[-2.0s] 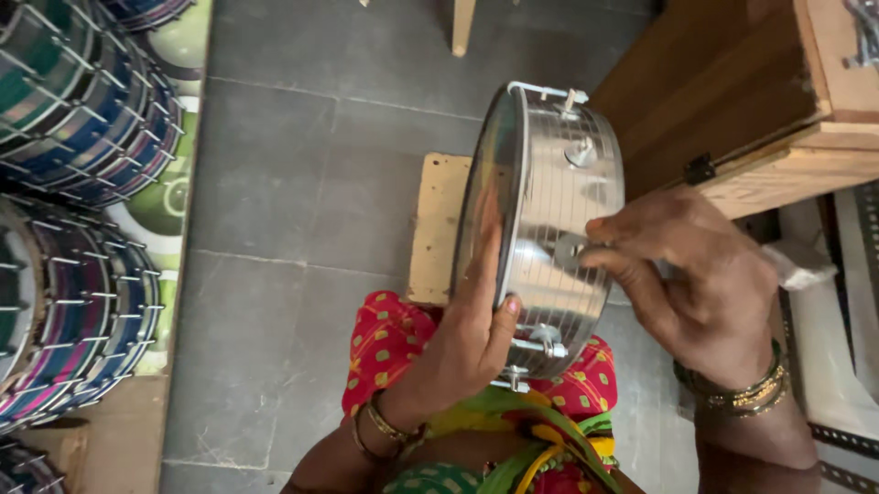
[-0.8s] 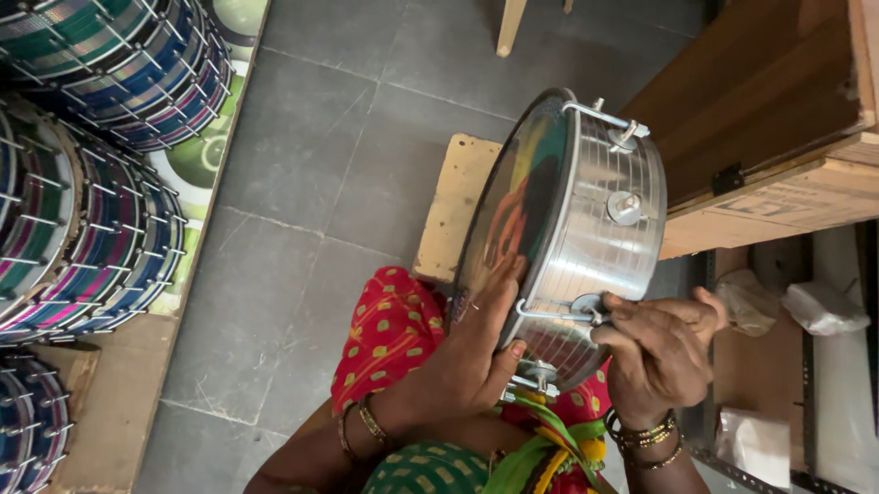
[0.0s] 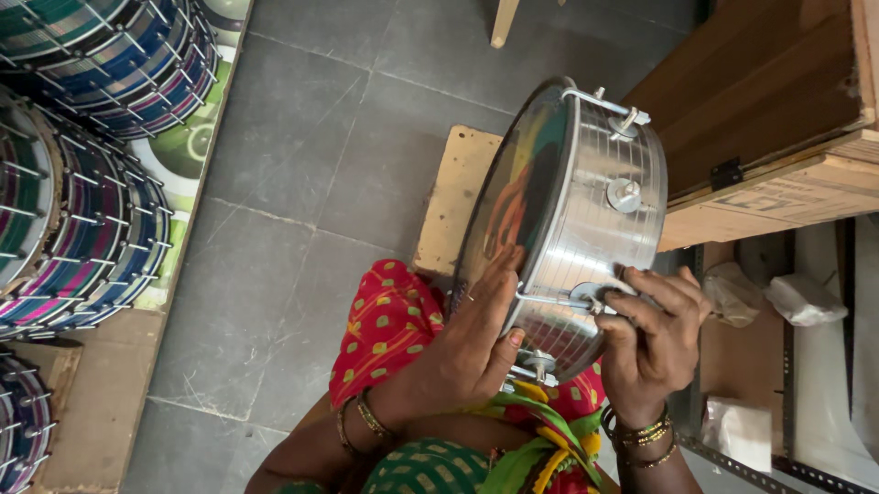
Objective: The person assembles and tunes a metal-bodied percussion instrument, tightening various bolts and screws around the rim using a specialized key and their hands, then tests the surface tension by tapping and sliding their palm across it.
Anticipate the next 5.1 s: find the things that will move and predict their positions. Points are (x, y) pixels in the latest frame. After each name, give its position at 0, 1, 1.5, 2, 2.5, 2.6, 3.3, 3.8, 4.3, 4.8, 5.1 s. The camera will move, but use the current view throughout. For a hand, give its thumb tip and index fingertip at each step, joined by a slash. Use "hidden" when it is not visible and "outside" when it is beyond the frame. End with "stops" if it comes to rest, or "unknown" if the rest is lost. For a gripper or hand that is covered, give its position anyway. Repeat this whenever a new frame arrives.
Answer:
left hand: (519, 332)/(515, 269) (526, 330)/(506, 252) (526, 311)/(514, 234) (522, 317)/(495, 238) (525, 315)/(506, 266) (523, 312)/(506, 264) (523, 323)/(507, 272) (520, 322)/(504, 273) (520, 325)/(503, 272) (520, 331)/(502, 278) (520, 332)/(506, 282)
right hand: (597, 311)/(610, 296) (593, 317)/(609, 296) (586, 319)/(606, 296) (585, 319)/(606, 296) (584, 317)/(606, 301) (583, 318)/(608, 304) (603, 322)/(607, 305) (599, 322)/(600, 307) (602, 327)/(612, 317) (610, 333)/(609, 317) (602, 333)/(604, 317)

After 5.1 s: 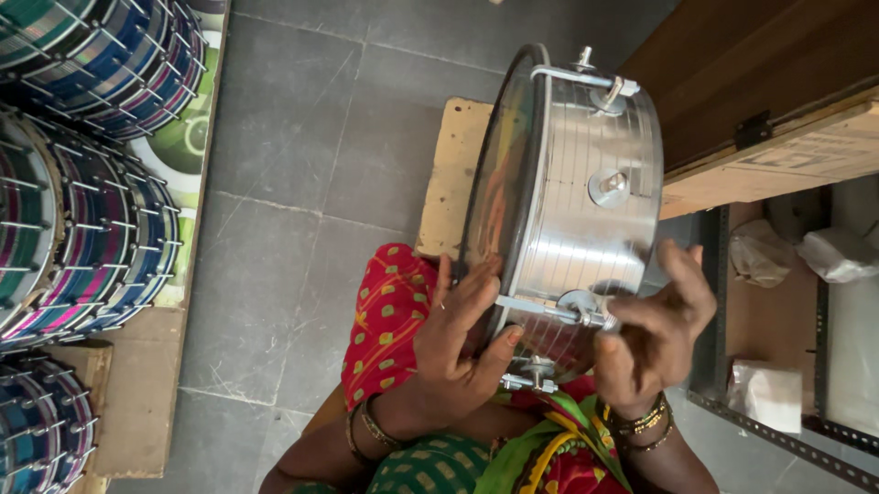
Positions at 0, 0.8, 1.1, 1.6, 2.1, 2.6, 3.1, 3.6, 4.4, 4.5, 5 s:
steel-shelled drum: (562, 213) (563, 216) (568, 217) (562, 220) (559, 238) (560, 233) (558, 234) (567, 203) stops
metal tension hook bolt: (548, 312) (550, 314) (548, 310) (542, 316) (526, 370) (530, 366) (528, 366) (558, 269) (560, 241) (559, 242) (561, 250)
small steel nut: (607, 322) (597, 323) (591, 322) (588, 326) (572, 381) (577, 375) (575, 375) (605, 283) (611, 258) stops
left hand: (513, 330)/(492, 281) (517, 335)/(496, 285) (518, 333)/(498, 284) (511, 333)/(493, 287) (495, 375)/(476, 337) (501, 375)/(480, 336) (500, 376)/(479, 334) (518, 297)/(505, 238) (519, 278)/(504, 213) (521, 282)/(503, 215) (522, 286)/(505, 222)
right hand: (601, 329)/(604, 310) (607, 329)/(603, 311) (591, 327)/(599, 320) (582, 330)/(593, 317) (562, 394)/(573, 373) (562, 386)/(575, 367) (561, 386)/(583, 367) (595, 293)/(609, 270) (592, 264)/(617, 243) (593, 263)/(615, 246) (597, 266)/(614, 252)

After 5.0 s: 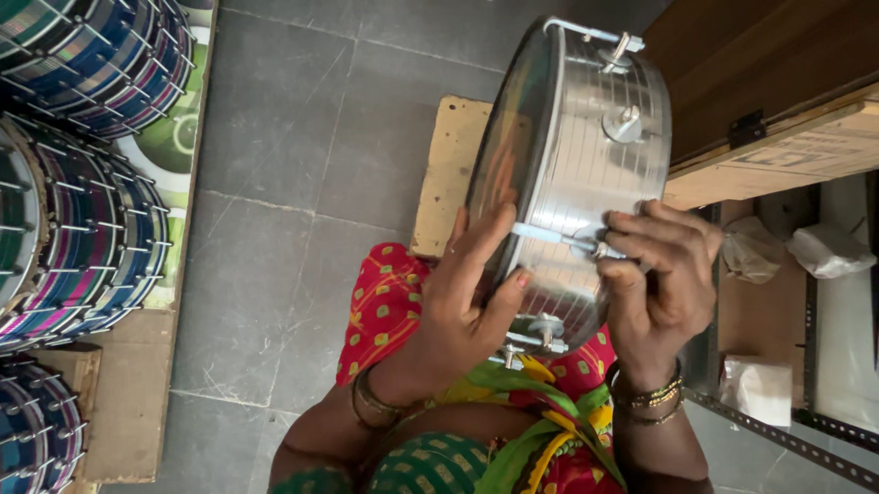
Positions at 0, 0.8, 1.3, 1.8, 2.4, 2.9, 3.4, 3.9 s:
steel-shelled drum: (569, 185) (531, 230) (529, 236) (548, 245) (559, 228) (557, 220) (552, 217) (550, 225)
metal tension hook bolt: (560, 240) (507, 337) stops
small steel nut: (610, 252) (535, 318) (558, 331) (550, 346) stops
left hand: (522, 275)/(504, 211) (544, 208)/(497, 89) (520, 154)/(507, 86) (521, 180)/(536, 105) (532, 165)/(551, 81) (533, 152)/(550, 77) (529, 149)/(542, 71) (526, 156)/(541, 81)
right hand: (596, 253)/(613, 241) (529, 326)/(539, 311) (569, 346)/(571, 320) (817, 112)/(838, 92) outside outside outside outside

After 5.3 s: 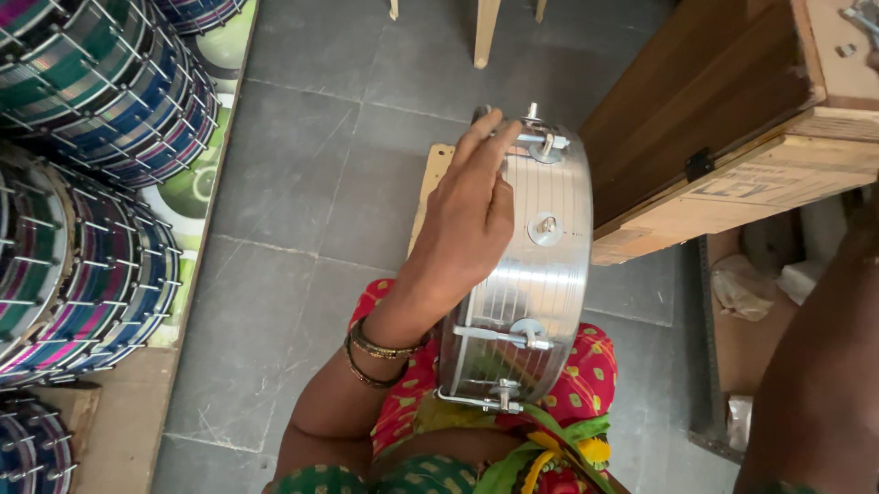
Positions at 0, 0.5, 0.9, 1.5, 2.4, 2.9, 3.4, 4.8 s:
steel-shelled drum: (522, 258) (518, 288) (507, 289) (506, 282) (511, 275) (513, 277) (513, 273) (531, 267)
metal tension hook bolt: hidden (650, 187) (589, 268) (534, 292) hidden hidden (510, 310) (528, 296)
left hand: (496, 180)/(511, 127) (494, 250)/(514, 187) (501, 304)/(453, 194) (509, 333)/(479, 236) (517, 337)/(491, 242) (519, 344)/(483, 246) (512, 339)/(480, 239) (495, 314)/(479, 234)
right hand: (816, 84)/(845, 35) (648, 205)/(659, 121) (605, 259)/(594, 220) (535, 304)/(522, 253) (537, 334)/(492, 275) (547, 327)/(495, 285) (537, 331)/(504, 289) (842, 74)/(839, 71)

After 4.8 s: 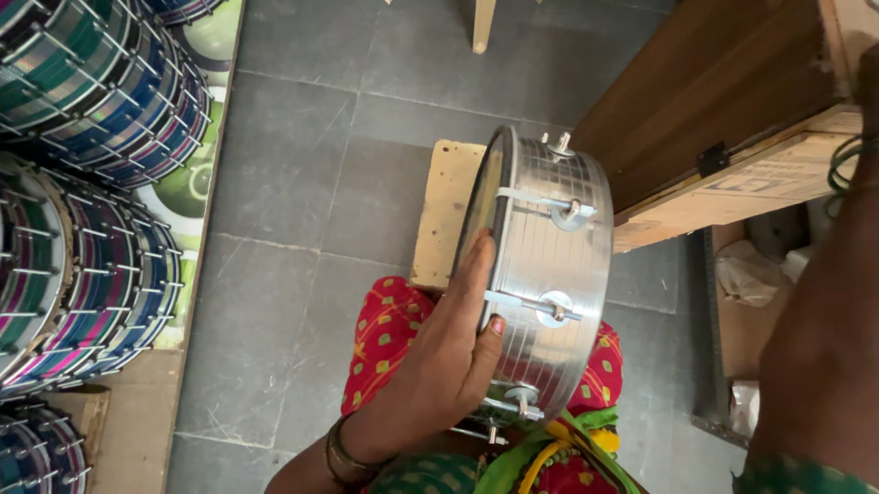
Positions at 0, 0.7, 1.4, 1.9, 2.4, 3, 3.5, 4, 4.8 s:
metal tension hook bolt: (530, 305) (540, 321) (539, 329) (538, 327) (537, 327) (537, 326) (538, 328) (536, 326) (541, 335)
small steel nut: hidden (642, 327) (602, 342) (599, 340) (598, 340) (593, 339) (595, 342) (594, 340) (595, 348)
left hand: (495, 323)/(478, 239) (506, 337)/(488, 254) (504, 350)/(485, 268) (508, 343)/(485, 263) (504, 343)/(483, 264) (506, 343)/(486, 261) (506, 343)/(486, 262) (505, 343)/(482, 260) (508, 355)/(490, 270)
right hand: (860, 55)/(856, 52) (646, 329)/(648, 314) (604, 349)/(605, 335) (605, 346)/(607, 332) (599, 350)/(597, 330) (591, 345)/(598, 335) (596, 358)/(599, 332) (591, 348)/(592, 330) (602, 363)/(603, 346)

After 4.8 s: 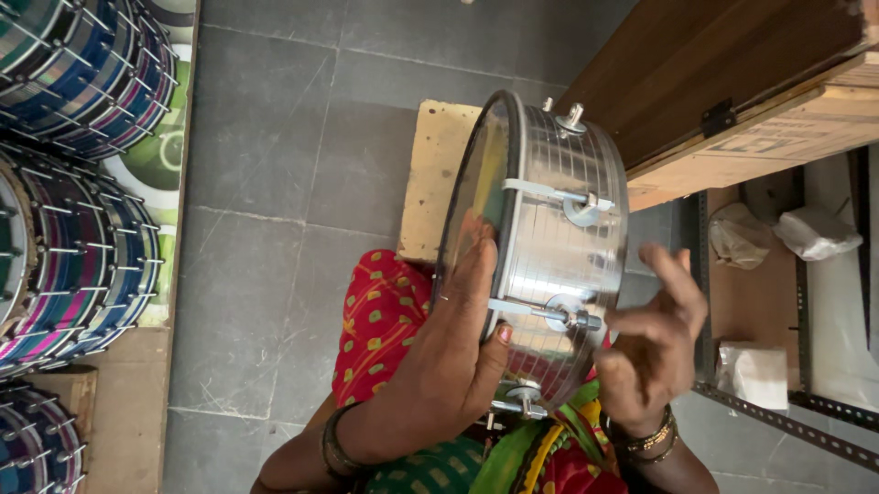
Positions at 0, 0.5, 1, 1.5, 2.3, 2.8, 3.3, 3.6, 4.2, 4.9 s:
right hand: (603, 338)/(603, 319) (586, 324)/(589, 317) (593, 332)/(593, 304) (590, 335)/(593, 320) (615, 294)/(634, 265) (600, 316)/(670, 257) (577, 335)/(590, 321) (583, 336)/(589, 309) (581, 335)/(583, 307) (581, 337)/(581, 312)

